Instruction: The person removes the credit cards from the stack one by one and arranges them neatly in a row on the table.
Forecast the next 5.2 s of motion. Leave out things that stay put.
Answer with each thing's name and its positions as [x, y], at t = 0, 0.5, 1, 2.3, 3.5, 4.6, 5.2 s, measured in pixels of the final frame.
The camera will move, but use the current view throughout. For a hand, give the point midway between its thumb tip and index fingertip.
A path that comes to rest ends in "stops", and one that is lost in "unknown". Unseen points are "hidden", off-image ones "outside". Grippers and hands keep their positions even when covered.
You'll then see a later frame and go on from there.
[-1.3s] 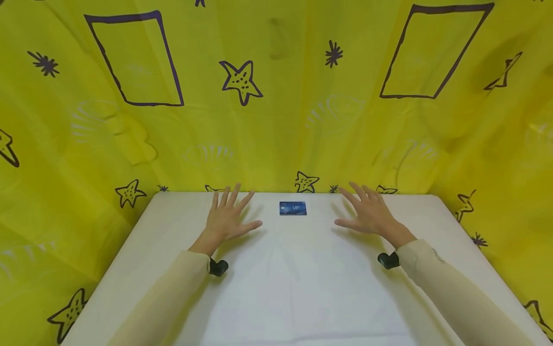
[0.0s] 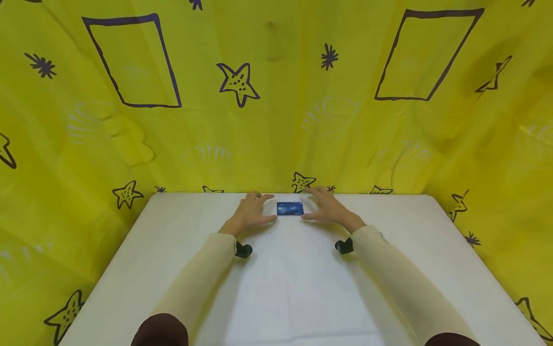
blue credit card: [289, 209] [289, 209] [290, 208] [290, 208] [290, 205] [282, 204] [269, 207]
left hand: [279, 207] [282, 207] [285, 209] [286, 210] [285, 207] [275, 205] [262, 209]
right hand: [307, 204] [304, 209] [304, 210] [304, 210] [305, 207] [296, 205] [284, 209]

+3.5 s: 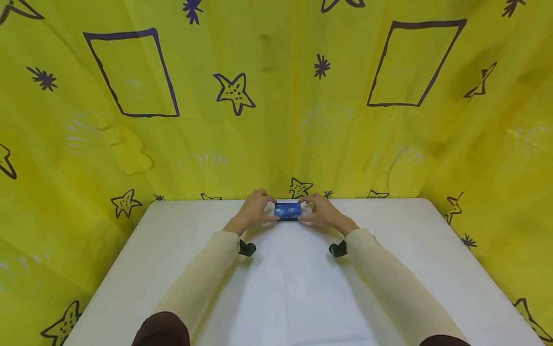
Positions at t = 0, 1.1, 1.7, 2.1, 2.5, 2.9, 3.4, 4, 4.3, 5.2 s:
blue credit card: [288, 210] [279, 209] [267, 212] [258, 215] [247, 220] [236, 224] [225, 230] [212, 237] [207, 241] [207, 244]
left hand: [282, 212] [272, 211] [260, 215] [251, 218] [239, 223] [228, 227] [217, 233] [204, 240] [200, 244] [200, 247]
right hand: [303, 212] [293, 210] [281, 214] [273, 218] [261, 222] [250, 226] [239, 232] [226, 239] [222, 242] [220, 245]

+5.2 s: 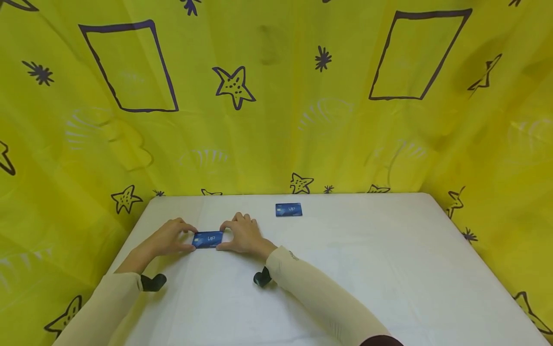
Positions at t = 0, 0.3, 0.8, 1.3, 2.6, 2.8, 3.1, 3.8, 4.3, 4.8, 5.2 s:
left hand: [200, 243] [200, 242] [200, 242] [201, 242] [201, 238] [202, 235] [206, 231] [224, 223] [242, 216] [258, 212] [264, 211]
right hand: [221, 241] [221, 240] [221, 241] [221, 241] [227, 230] [230, 227] [235, 224] [254, 217] [270, 212] [284, 210] [290, 209]

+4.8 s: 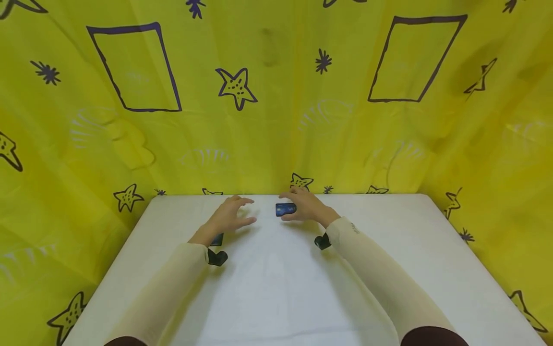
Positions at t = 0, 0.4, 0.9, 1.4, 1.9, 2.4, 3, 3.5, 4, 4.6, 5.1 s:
left hand: [258, 211] [264, 210] [275, 209] [280, 209] [283, 211] [283, 211] [284, 212] [284, 212] [282, 210] stops
right hand: [284, 209] [290, 209] [296, 210] [300, 211] [301, 211] [301, 210] [301, 211] [301, 211] [300, 210] stops

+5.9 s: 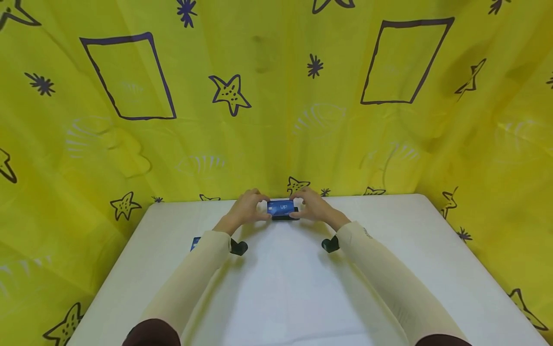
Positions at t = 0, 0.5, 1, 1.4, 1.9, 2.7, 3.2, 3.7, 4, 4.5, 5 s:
blue credit card: [281, 207] [278, 209] [274, 212] [269, 216] [260, 221] [247, 230] [240, 235] [235, 239] stops
left hand: [275, 210] [272, 212] [268, 216] [262, 219] [254, 224] [240, 234] [233, 239] [228, 243] stops
right hand: [294, 209] [291, 211] [287, 215] [281, 218] [274, 223] [260, 232] [253, 238] [248, 241] stops

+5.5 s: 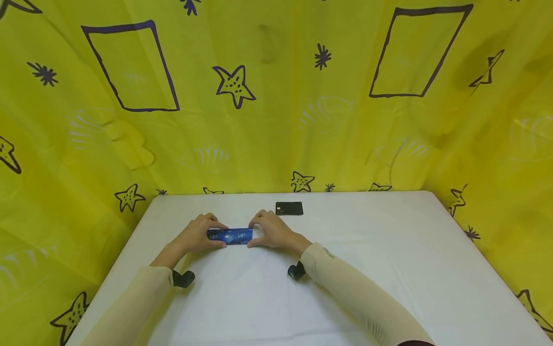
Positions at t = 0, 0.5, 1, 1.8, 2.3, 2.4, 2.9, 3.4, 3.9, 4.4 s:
right hand: [251, 238] [251, 238] [251, 238] [251, 236] [252, 230] [252, 229] [257, 224] [267, 217] [282, 211] [295, 207]

